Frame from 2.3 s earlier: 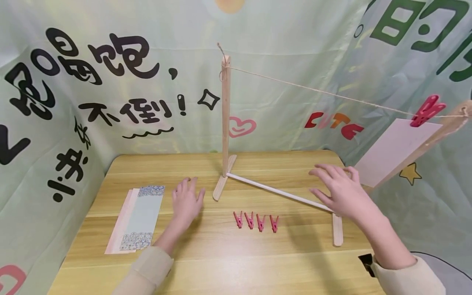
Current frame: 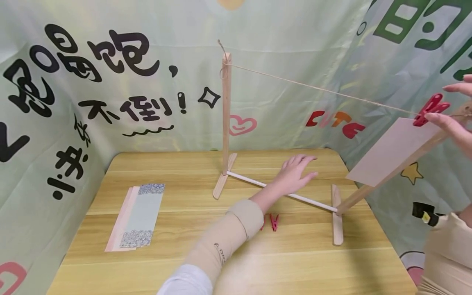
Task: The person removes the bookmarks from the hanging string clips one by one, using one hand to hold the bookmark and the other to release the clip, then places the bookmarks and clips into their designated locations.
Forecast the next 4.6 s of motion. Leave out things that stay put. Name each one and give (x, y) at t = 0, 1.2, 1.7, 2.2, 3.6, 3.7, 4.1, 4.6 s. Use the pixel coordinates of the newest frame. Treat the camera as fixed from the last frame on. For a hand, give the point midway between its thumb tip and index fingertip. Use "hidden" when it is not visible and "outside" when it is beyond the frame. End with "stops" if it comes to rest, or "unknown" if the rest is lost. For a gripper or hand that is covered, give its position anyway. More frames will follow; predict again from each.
pale pink-white bookmark: (393, 151) (393, 151) (393, 151) (391, 151) (360, 153) (359, 153) (349, 156) (330, 157)
red clothespin: (430, 110) (428, 110) (428, 111) (427, 111) (435, 101) (434, 101) (432, 103) (412, 118)
left hand: (323, 165) (362, 169) (361, 171) (359, 170) (339, 172) (337, 172) (329, 174) (311, 174)

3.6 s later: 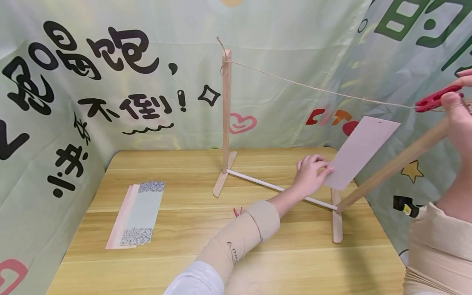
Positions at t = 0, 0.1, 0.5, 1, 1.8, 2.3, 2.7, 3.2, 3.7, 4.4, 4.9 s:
pale pink-white bookmark: (361, 152) (359, 151) (349, 155) (330, 155) (302, 165) (281, 166) (261, 170) (242, 175) (228, 178) (205, 183) (188, 186)
red clothespin: (436, 99) (435, 99) (433, 102) (413, 116) (373, 140) (356, 150) (343, 160) (330, 169) (318, 181) (304, 193) (299, 200)
left hand: (339, 170) (337, 170) (329, 172) (311, 172) (286, 180) (270, 183) (252, 187) (236, 192) (221, 195) (200, 198) (182, 200)
right hand: (454, 80) (453, 81) (451, 84) (431, 106) (383, 137) (363, 148) (348, 157) (334, 168) (321, 180) (307, 192) (302, 199)

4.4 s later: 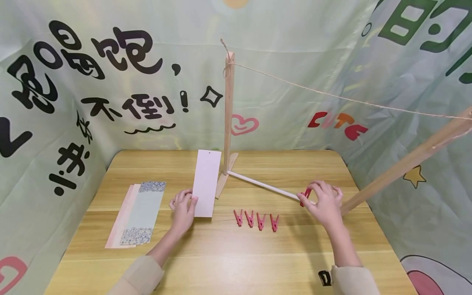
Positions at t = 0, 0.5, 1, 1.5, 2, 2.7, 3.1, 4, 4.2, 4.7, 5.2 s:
pale pink-white bookmark: (206, 184) (189, 186) (176, 194) (164, 200) (155, 205) (151, 209) (150, 211) (149, 212) (150, 212) stops
red clothespin: (305, 196) (300, 203) (296, 209) (294, 213) (295, 218) (293, 223) (291, 225) (288, 226) hidden hidden hidden
left hand: (200, 199) (183, 200) (168, 206) (156, 213) (146, 216) (141, 220) (140, 221) (137, 224) (136, 224) (137, 222) (140, 221)
right hand: (308, 195) (303, 202) (298, 208) (295, 212) (297, 216) (296, 219) (294, 222) stops

